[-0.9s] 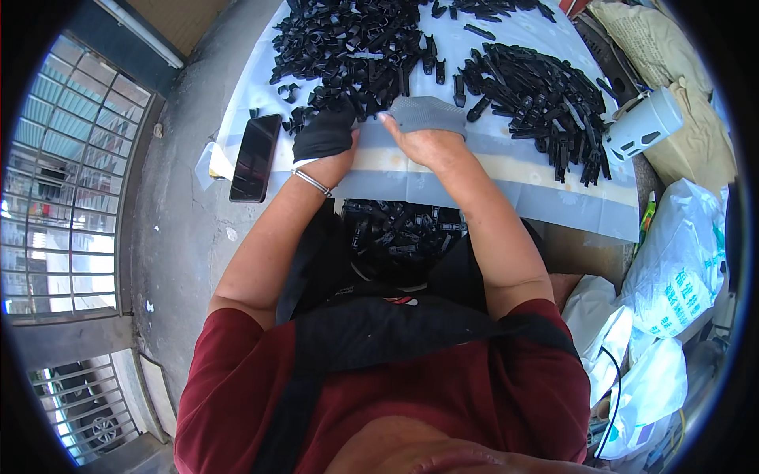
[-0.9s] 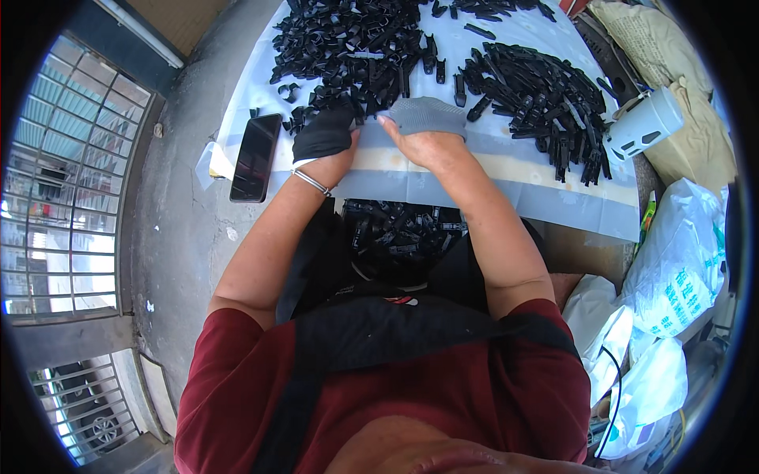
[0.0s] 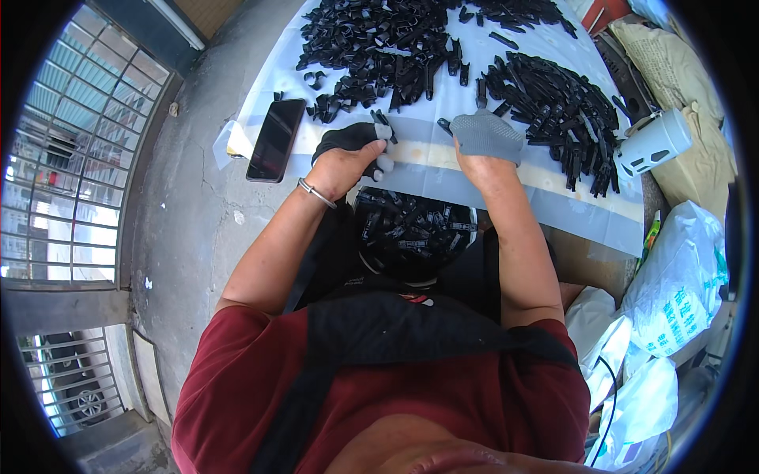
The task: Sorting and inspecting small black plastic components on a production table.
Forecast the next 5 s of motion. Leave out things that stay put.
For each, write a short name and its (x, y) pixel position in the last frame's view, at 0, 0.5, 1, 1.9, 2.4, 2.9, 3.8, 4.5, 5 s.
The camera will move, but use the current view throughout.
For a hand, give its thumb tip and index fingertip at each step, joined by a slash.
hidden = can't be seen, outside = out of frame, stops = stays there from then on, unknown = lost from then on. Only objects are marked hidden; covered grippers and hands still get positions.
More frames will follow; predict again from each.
long black plastic clip lever: (446, 126) (402, 149) (396, 166) (398, 176) hidden hidden hidden hidden hidden
long black plastic clip lever: hidden (370, 131) (370, 131) (370, 131) (367, 127) (419, 122) (399, 161) (402, 160) hidden
long black plastic clip lever: (429, 83) (429, 83) (429, 83) (429, 83) (429, 83) (429, 83) (429, 83) (429, 83) (421, 107)
curved black plastic clip piece: hidden hidden hidden hidden hidden (348, 121) (384, 154) hidden hidden
left hand: (382, 146)/(386, 139) (390, 154)/(394, 135) (382, 145)/(390, 161) (394, 159)/(387, 174) (343, 122)/(349, 108) (348, 126)/(351, 107) (372, 136)/(384, 158) (396, 147)/(391, 165) (402, 133)/(400, 130)
right hand: (455, 132)/(463, 131) (402, 157)/(407, 142) (398, 174)/(401, 156) (400, 185)/(409, 170) (380, 139)/(376, 125) (418, 134)/(416, 116) (412, 171)/(416, 154) (413, 161)/(421, 151) (435, 88)/(428, 82)

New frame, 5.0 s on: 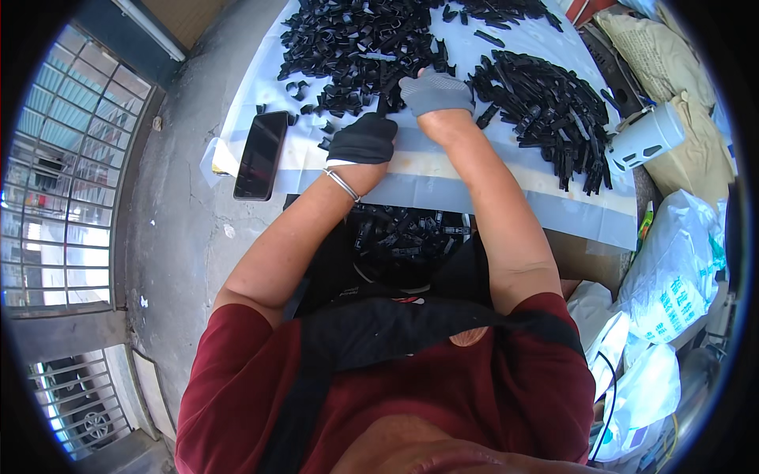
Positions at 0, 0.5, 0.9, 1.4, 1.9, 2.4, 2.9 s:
long black plastic clip lever: (407, 118) (399, 148) (392, 173) (398, 160) (398, 167) hidden hidden
curved black plastic clip piece: hidden (378, 142) (379, 149) (379, 160) (384, 161) hidden hidden
left hand: (389, 140)/(386, 137) (373, 143)/(376, 128) (395, 173)/(395, 141) (369, 144)/(379, 168) (375, 143)/(381, 169) (367, 145)/(352, 137) (359, 134)/(354, 116)
right hand: (421, 92)/(413, 86) (439, 122)/(438, 117) (396, 183)/(394, 160) (405, 174)/(413, 156) (406, 181)/(411, 163) (497, 108)/(506, 98) (438, 104)/(424, 93)

